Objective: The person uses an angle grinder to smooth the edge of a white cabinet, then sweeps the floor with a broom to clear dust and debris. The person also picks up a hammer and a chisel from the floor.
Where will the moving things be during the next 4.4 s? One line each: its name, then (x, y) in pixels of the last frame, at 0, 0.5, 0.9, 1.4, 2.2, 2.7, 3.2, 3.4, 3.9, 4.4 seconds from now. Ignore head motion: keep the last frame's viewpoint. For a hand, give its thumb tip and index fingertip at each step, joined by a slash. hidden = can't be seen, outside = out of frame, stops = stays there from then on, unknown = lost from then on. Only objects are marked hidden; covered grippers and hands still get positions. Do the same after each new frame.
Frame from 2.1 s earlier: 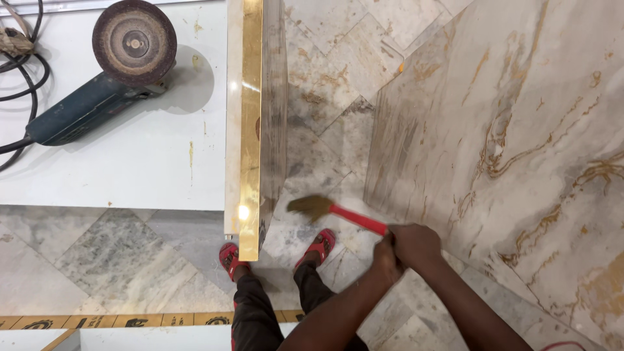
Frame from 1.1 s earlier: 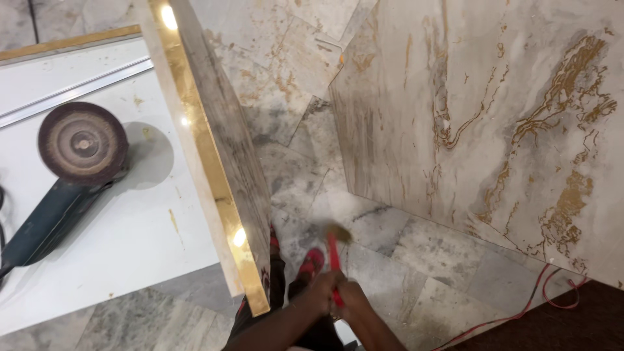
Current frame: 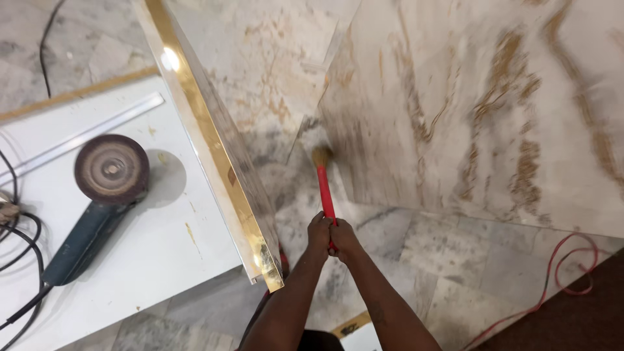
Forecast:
grass broom with red handle: (324, 185) (325, 189) (306, 175) (313, 72) (289, 81) (307, 69) (328, 110) (347, 166) (310, 109) (326, 130)
left hand: (328, 221)/(332, 220) (388, 249)/(387, 251) (341, 172)/(357, 171) (333, 108)/(351, 110) (326, 106)/(344, 110) (310, 126)/(330, 128) (344, 147)/(357, 157) (350, 168)/(352, 179) (320, 113)/(321, 121) (323, 145)/(324, 156)
right hand: (330, 226)/(323, 228) (396, 262)/(393, 236) (351, 180)/(346, 175) (372, 74)/(356, 69) (347, 77)/(335, 67) (347, 82)/(347, 81) (359, 146)/(356, 157) (356, 176)/(350, 179) (313, 117)/(308, 119) (313, 152)/(308, 157)

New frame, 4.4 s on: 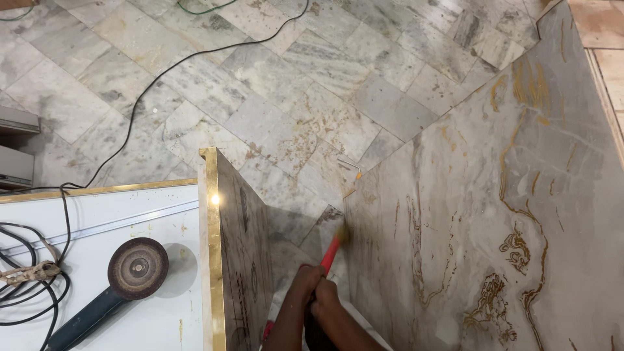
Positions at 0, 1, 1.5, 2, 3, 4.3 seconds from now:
grass broom with red handle: (331, 252) outside outside outside outside outside
left hand: (324, 267)/(324, 275) outside outside outside outside outside
right hand: (314, 270)/(309, 272) outside outside outside outside outside

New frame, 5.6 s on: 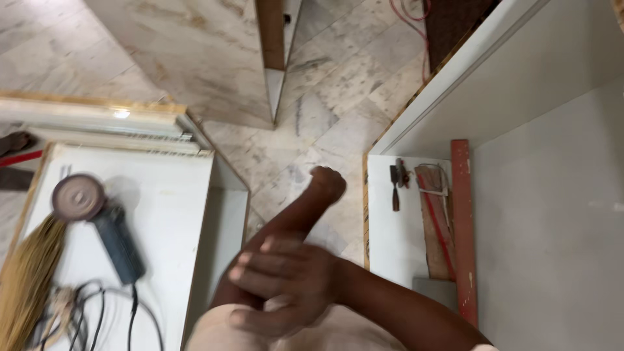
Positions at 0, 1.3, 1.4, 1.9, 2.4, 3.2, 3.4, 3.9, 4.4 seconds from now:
wide chisel with wooden handle: (395, 188) (395, 188) (395, 188) (395, 188) (395, 188) (393, 181) (374, 177) (366, 192) (375, 179)
left hand: (342, 184)/(339, 183) (464, 202)/(484, 212) (436, 260)/(473, 253) (315, 204)/(316, 203) (347, 192)/(344, 192) (367, 192)/(365, 190) (377, 187)/(376, 186) (370, 198)/(370, 196) (378, 184)/(377, 186)
right hand: (338, 203)/(337, 181) (446, 250)/(445, 246) (441, 265)/(439, 250) (312, 266)/(313, 269) (346, 234)/(343, 238) (388, 196)/(394, 196) (376, 196)/(382, 192) (383, 211)/(393, 205) (383, 221)/(392, 213)

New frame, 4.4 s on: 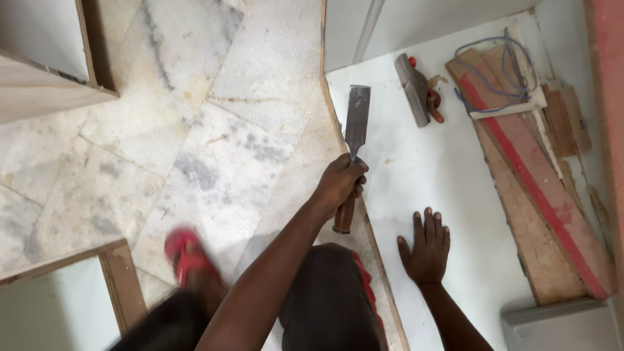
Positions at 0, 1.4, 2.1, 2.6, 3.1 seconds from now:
wide chisel with wooden handle: (352, 159) hidden (365, 198) (351, 162) (353, 155)
right hand: (400, 239)/(417, 216) (438, 231)/(428, 221) (366, 236)/(376, 206) (352, 195)/(357, 166) (354, 191)/(360, 163)

